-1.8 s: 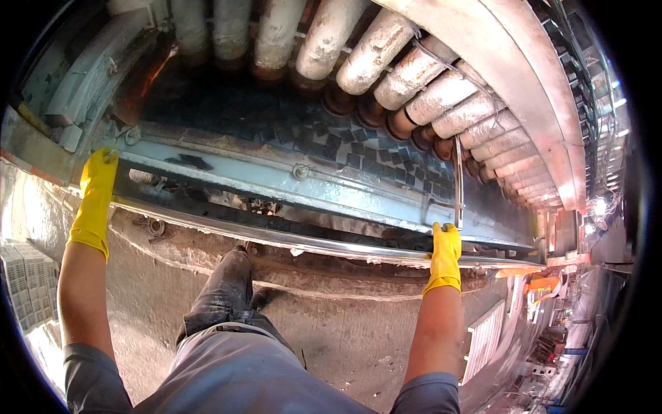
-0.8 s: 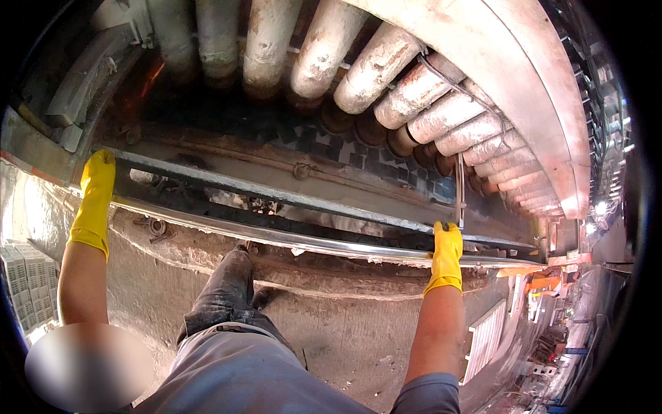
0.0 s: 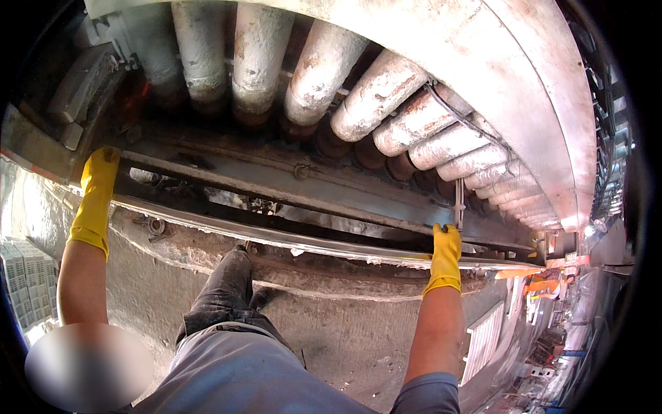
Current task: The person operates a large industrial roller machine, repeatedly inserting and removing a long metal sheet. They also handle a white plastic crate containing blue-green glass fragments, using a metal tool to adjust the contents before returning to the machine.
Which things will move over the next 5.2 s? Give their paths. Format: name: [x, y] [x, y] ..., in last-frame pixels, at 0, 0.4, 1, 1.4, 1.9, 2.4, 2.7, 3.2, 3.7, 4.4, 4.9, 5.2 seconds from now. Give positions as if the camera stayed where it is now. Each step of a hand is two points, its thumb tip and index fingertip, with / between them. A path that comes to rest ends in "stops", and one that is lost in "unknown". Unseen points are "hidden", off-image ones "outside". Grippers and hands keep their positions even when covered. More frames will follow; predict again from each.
left hand: [114, 152]/[109, 151] [118, 143]/[112, 142] [117, 151]/[109, 147] [112, 171]/[105, 166] [127, 205]/[120, 189] [190, 169]/[192, 146] [221, 173]/[226, 151] [214, 149]/[212, 147] [173, 172]/[170, 172] [180, 181]/[179, 175] [191, 148]/[192, 145] [186, 152]/[189, 141]
right hand: [437, 223]/[447, 226] [438, 217]/[447, 222] [443, 222]/[449, 226] [429, 236]/[436, 235] [373, 263]/[382, 252] [371, 283]/[375, 274] [366, 303]/[372, 293] [363, 315]/[369, 305] [363, 316]/[368, 307] [373, 289]/[378, 280] [375, 271]/[380, 260] [374, 261]/[379, 251]

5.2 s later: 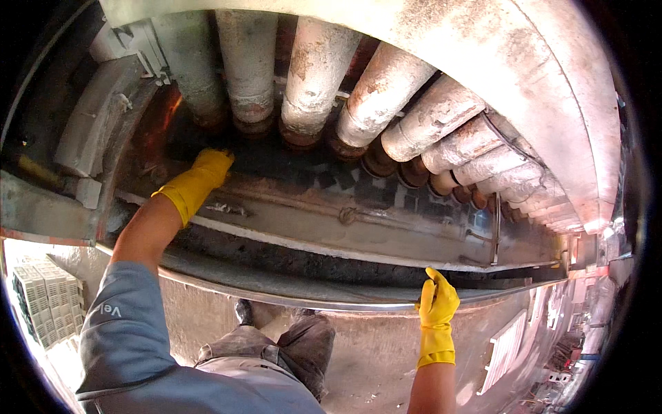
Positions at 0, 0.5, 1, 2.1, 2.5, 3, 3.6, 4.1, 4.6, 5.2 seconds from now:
left hand: [227, 173]/[229, 160] [200, 266]/[212, 234] [196, 238]/[204, 203] [152, 205]/[146, 191] [146, 202]/[143, 188] [150, 206]/[149, 194] [149, 217]/[147, 205] [153, 226]/[151, 215] [153, 225]/[152, 213] [148, 221]/[145, 207]
right hand: [428, 280]/[432, 270] [429, 257]/[433, 253] [448, 218]/[456, 222] [440, 253]/[453, 253] [435, 253]/[446, 255] [432, 266]/[441, 269] [427, 277]/[436, 280] [426, 283]/[435, 284] [430, 280]/[440, 281] [435, 271]/[448, 271]

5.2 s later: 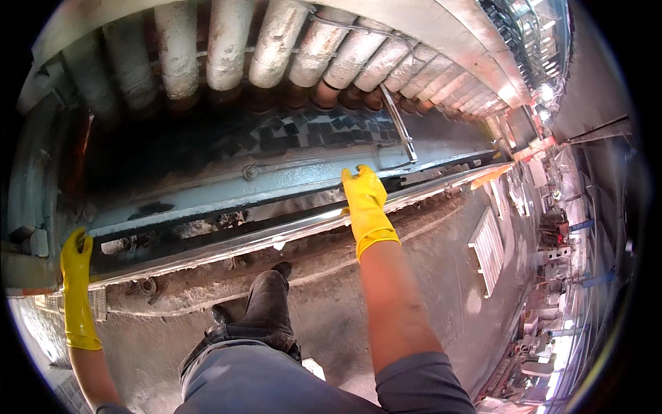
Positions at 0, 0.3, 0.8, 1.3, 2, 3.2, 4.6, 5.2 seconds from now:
left hand: [86, 239]/[81, 229] [85, 237]/[79, 227] [79, 220]/[75, 209] [78, 198]/[74, 189] [78, 179]/[74, 171] [81, 223]/[76, 213] [92, 253]/[85, 242] [94, 254]/[86, 243]
right hand: [346, 171]/[362, 168] [346, 169]/[361, 169] [341, 154]/[357, 153] [335, 137]/[351, 139] [330, 123]/[347, 126] [343, 154]/[359, 156] [351, 183]/[369, 178] [352, 183]/[374, 176]

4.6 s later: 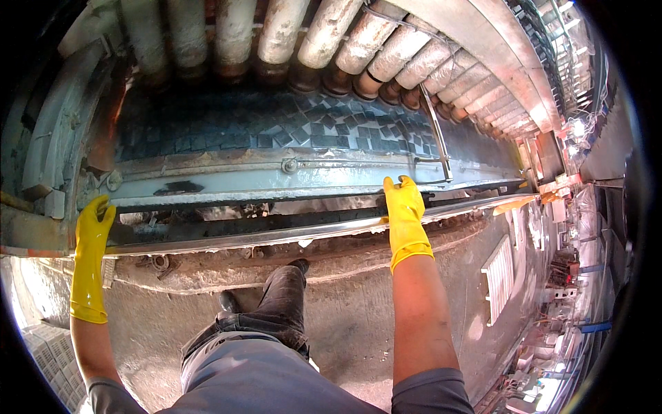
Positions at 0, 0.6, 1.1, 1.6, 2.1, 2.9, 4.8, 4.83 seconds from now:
left hand: [109, 207]/[103, 196] [110, 209]/[104, 197] [105, 198]/[100, 188] [104, 193]/[100, 183] [102, 177]/[99, 167] [103, 153]/[101, 145] [101, 179]/[97, 169] [101, 181]/[97, 171]
right hand: [387, 179]/[403, 178] [388, 180]/[409, 177] [384, 169]/[403, 168] [384, 166]/[403, 164] [380, 151]/[399, 153] [375, 133]/[392, 137] [381, 151]/[399, 152] [381, 152]/[399, 153]

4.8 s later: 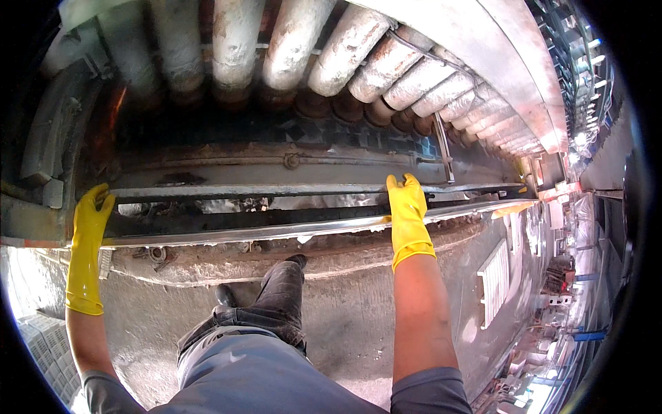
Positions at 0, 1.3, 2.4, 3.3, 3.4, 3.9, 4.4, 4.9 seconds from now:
left hand: [109, 198]/[103, 186] [112, 233]/[106, 221] [162, 231]/[155, 209] [348, 229]/[356, 196] [349, 228]/[354, 196] [457, 223]/[475, 208] [501, 211]/[511, 201] [506, 203]/[515, 194]
right hand: [391, 177]/[408, 176] [395, 209]/[412, 205] [397, 190]/[407, 189] [382, 334]/[382, 324] [392, 361]/[391, 356] [421, 353]/[412, 353] [443, 341]/[435, 341] [489, 312]/[483, 311]

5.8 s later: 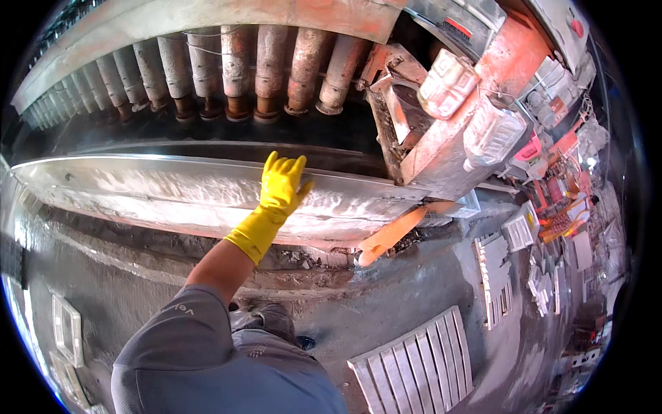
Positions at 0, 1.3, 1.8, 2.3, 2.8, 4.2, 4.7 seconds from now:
handheld electric air blower with long nozzle: hidden [444, 65] [444, 65] hidden hidden [432, 71] [488, 152]
left hand: [310, 180]/[304, 156] [312, 228]/[299, 222] [440, 196]/[439, 183] [402, 136]/[384, 131] [408, 143]/[397, 133] [417, 143]/[405, 134] [415, 140]/[404, 132]
right hand: [356, 386]/[353, 386] [450, 327]/[446, 328] [476, 313]/[473, 315] [488, 262]/[484, 265] [465, 189]/[461, 189] [438, 56]/[429, 61] [497, 152]/[494, 162]

